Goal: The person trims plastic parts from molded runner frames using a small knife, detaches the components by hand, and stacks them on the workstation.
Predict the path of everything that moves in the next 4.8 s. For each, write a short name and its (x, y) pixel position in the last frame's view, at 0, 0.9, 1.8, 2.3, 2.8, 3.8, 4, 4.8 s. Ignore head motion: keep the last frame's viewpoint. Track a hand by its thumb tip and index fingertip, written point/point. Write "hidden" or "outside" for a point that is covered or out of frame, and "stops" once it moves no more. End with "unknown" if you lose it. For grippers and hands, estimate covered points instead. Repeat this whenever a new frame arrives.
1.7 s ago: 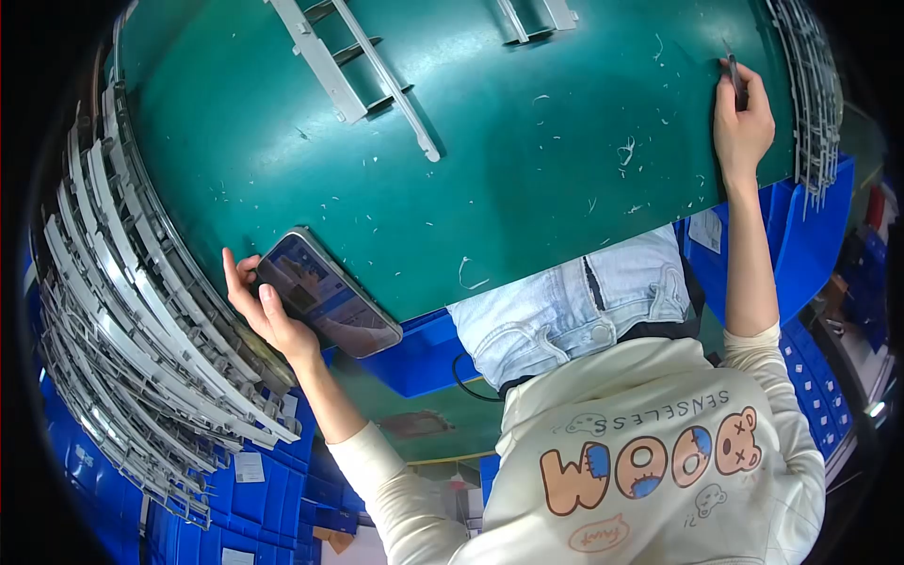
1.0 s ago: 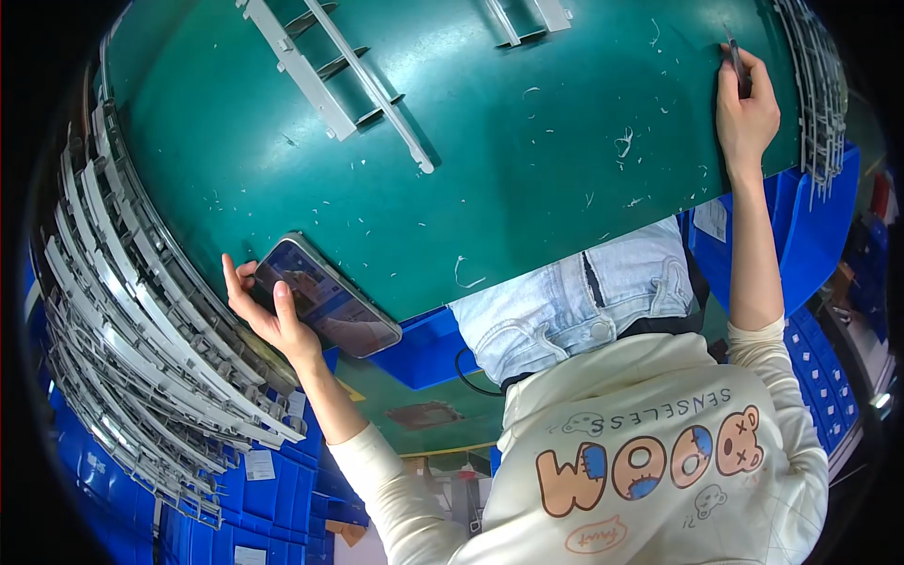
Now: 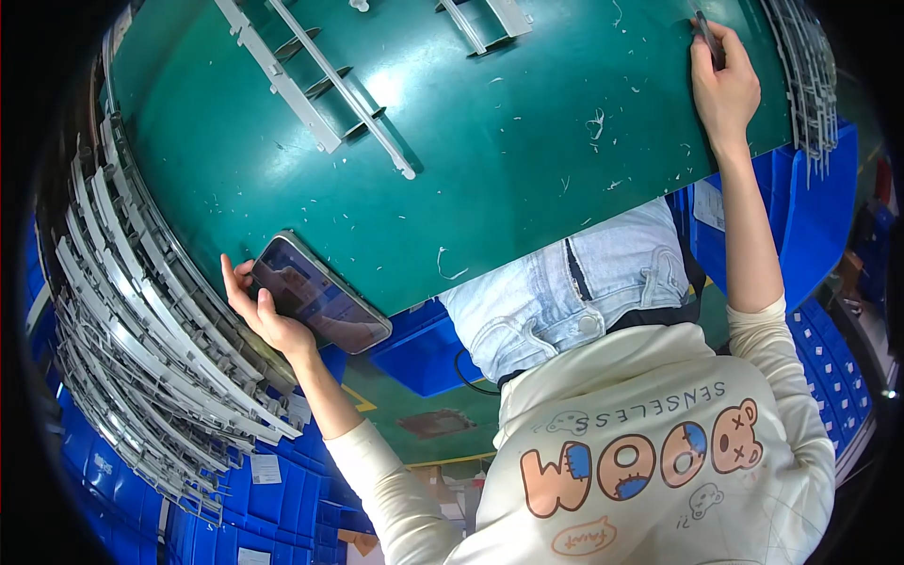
left hand: (266, 289)/(230, 254) (311, 107)/(225, 105) (306, 264)/(261, 245) (302, 323)/(278, 299) (293, 296)/(262, 282) (298, 298)/(263, 282) (287, 305)/(262, 283) (279, 313)/(264, 284)

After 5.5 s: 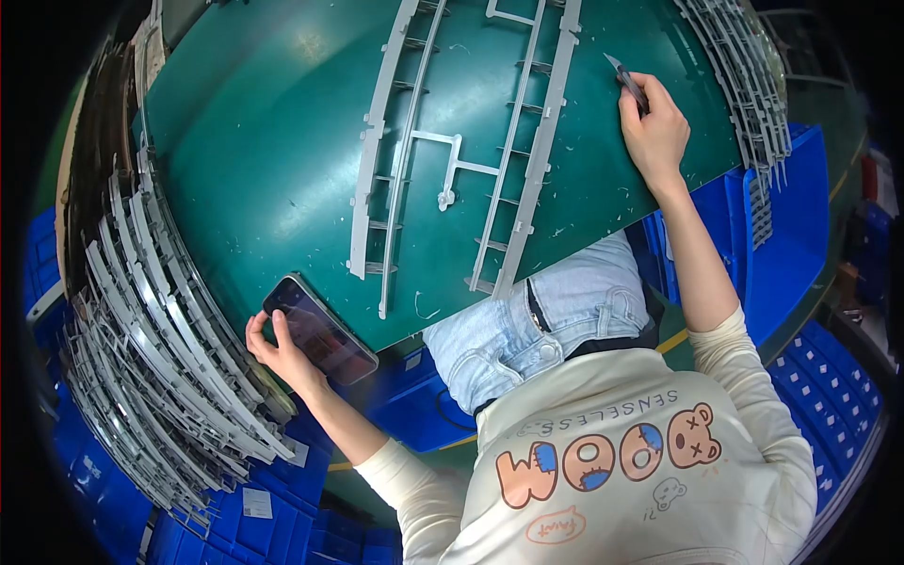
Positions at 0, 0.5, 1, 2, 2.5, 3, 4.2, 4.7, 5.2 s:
small craft knife: (629, 81) (628, 81) (628, 80) (639, 144) (480, 271) (540, 178) (586, 174) (549, 239) (552, 217)
gray plastic runner frame: (472, 85) (472, 85) (472, 85) (447, 69) (465, 67) (454, 59) (421, 112) (433, 101) (429, 102)
left hand: (268, 319)/(268, 311) (266, 321)/(265, 310) (267, 329)/(263, 314) (450, 275)/(442, 268) (437, 271)/(431, 272) (437, 270)/(429, 275) (515, 226)/(496, 226) (518, 248)/(507, 222) (517, 252)/(502, 229)
right hand: (631, 96)/(628, 84) (632, 94)/(629, 82) (631, 95)/(628, 83) (633, 154)/(618, 129) (507, 272)/(492, 256) (543, 215)/(532, 198) (604, 194)/(597, 171) (567, 240)/(562, 223) (572, 221)/(564, 200)

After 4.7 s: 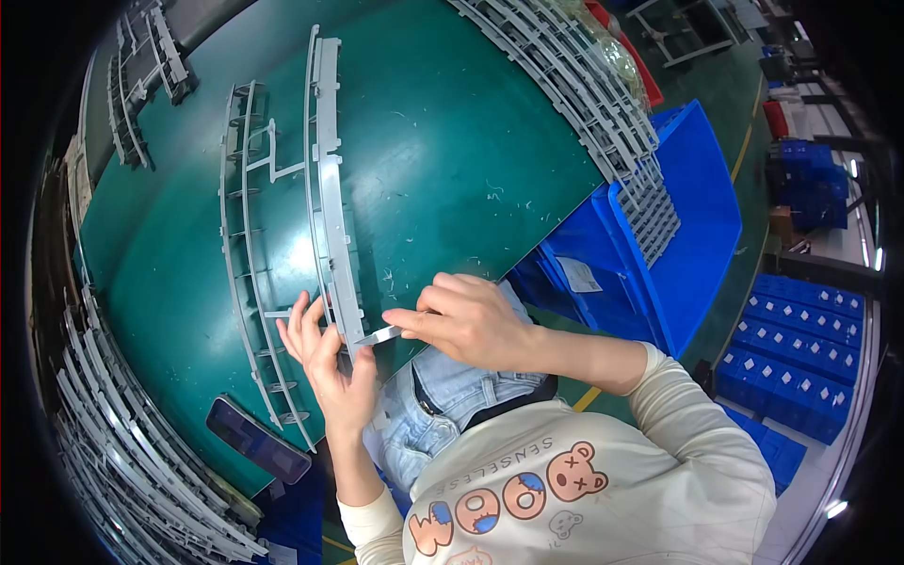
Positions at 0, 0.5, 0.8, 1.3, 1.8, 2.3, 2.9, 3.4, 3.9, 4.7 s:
small craft knife: (393, 332) (392, 312) (393, 316) (392, 312) (400, 274) (429, 244) (373, 307) (389, 275) (406, 277) (439, 202)
gray plastic runner frame: (285, 233) (281, 236) (274, 237) (281, 236) (285, 234) (232, 242) (225, 232) (244, 234) (294, 222) (332, 200)
left hand: (374, 344)/(362, 324) (372, 349)/(359, 331) (369, 346)/(357, 331) (371, 347)/(363, 348) (351, 280)/(347, 298) (336, 289)/(333, 321) (351, 291)/(349, 323) (336, 272)/(332, 299) (358, 258)/(353, 256) (204, 434)/(201, 422)
right hand: (411, 327)/(399, 316) (413, 309)/(398, 295) (412, 325)/(397, 308) (415, 311)/(400, 299) (417, 298)/(414, 308) (432, 267)/(422, 271) (401, 328)/(400, 339) (389, 308)/(381, 289) (386, 314)/(383, 281) (430, 228)/(419, 210)

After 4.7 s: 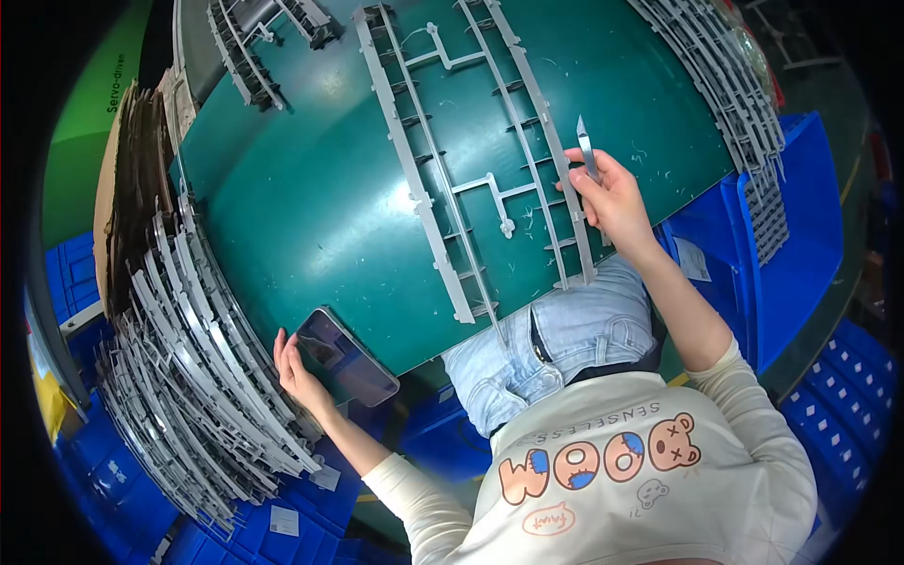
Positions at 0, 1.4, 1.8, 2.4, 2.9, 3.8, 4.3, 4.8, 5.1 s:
small craft knife: (588, 153) hidden hidden (600, 161) (467, 285) (540, 225) (603, 181) (593, 166) (587, 169)
gray plastic runner frame: (473, 134) hidden hidden (470, 133) (436, 121) (502, 132) stops
left hand: (290, 344)/(290, 333) (297, 346)/(297, 333) (318, 357)/(299, 335) (398, 240)/(404, 232) (400, 261)/(423, 258) (336, 316)/(321, 290) (315, 374)/(295, 345) (313, 345)/(298, 323) (479, 226)/(431, 181)

